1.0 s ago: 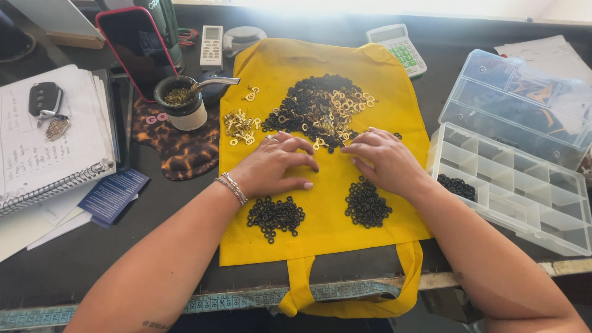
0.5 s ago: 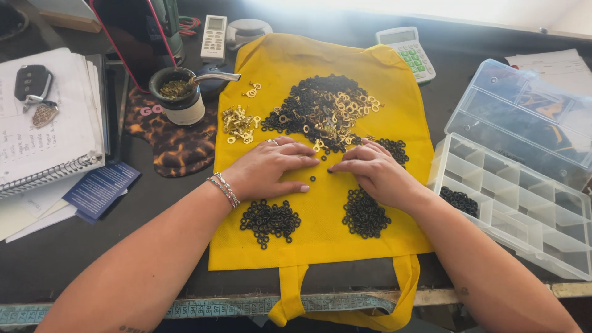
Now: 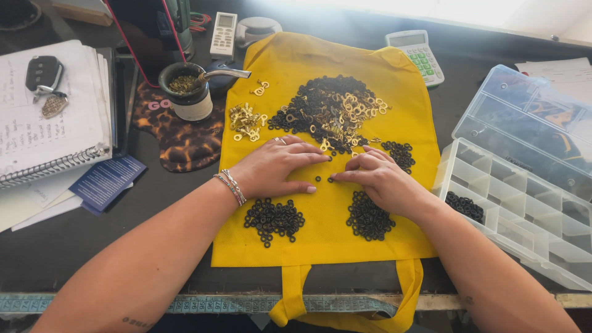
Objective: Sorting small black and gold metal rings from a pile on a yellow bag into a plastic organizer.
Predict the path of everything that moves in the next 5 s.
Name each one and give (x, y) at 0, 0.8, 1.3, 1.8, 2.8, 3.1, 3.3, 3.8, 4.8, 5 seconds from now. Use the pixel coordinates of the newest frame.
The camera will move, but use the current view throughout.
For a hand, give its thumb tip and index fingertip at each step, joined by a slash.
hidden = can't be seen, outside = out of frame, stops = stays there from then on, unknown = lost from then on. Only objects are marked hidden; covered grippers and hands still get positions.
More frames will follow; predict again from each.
small black ring: (318, 179) (317, 190) hidden hidden (310, 156) (290, 186) stops
small black ring: (330, 179) (337, 180) (337, 180) (337, 180) (337, 180) (337, 180) (337, 180) (337, 180) (348, 182) hidden
small black ring: hidden hidden (337, 150) (342, 169) (318, 164) (314, 164) (315, 166) (307, 172) (291, 183) (291, 183)
left hand: (319, 189)/(325, 161) (308, 188)/(321, 190) (312, 183)/(311, 179) (320, 169)/(315, 168) (306, 178)/(324, 132) (303, 180)/(324, 135) (305, 185)/(331, 146) (310, 194)/(329, 182) (296, 179)/(308, 177) (296, 179)/(308, 177)
right hand: (359, 177)/(337, 177) (361, 162)/(339, 155) (368, 163)/(340, 152) (368, 173)/(343, 166) (348, 179)/(323, 161) (355, 168)/(339, 161) (360, 165)/(346, 163) (354, 169)/(341, 165) (360, 175)/(347, 177) (364, 182)/(354, 189)

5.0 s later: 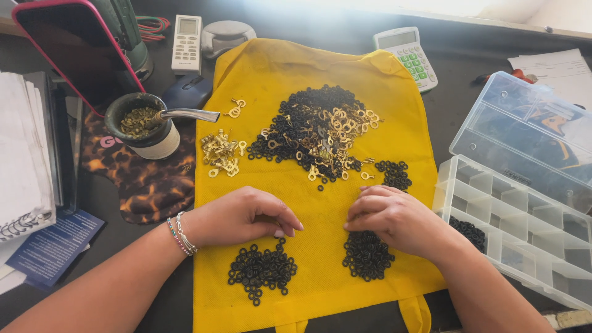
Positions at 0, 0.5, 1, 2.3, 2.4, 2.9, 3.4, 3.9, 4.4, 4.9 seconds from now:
small gold ring clasp: (313, 173) (313, 173) (313, 173) (313, 173) (313, 173) (313, 173) (318, 179) (307, 212) (301, 195) hidden
left hand: (285, 234)/(299, 230) (305, 237)/(311, 218) (301, 230)/(307, 215) (300, 227)/(303, 222) (299, 227)/(302, 222) (298, 234)/(302, 222) (315, 228)/(319, 188) (304, 216)/(312, 206) (286, 198)/(288, 196) (210, 151)/(220, 148)
right hand: (361, 221)/(350, 229) (344, 201)/(325, 193) (346, 217)/(315, 212) (379, 196)/(361, 194) (376, 193)/(361, 190) (359, 191)/(339, 174) (363, 192)/(344, 178) (359, 194)/(348, 182) (353, 199)/(338, 186) (354, 201)/(339, 189)

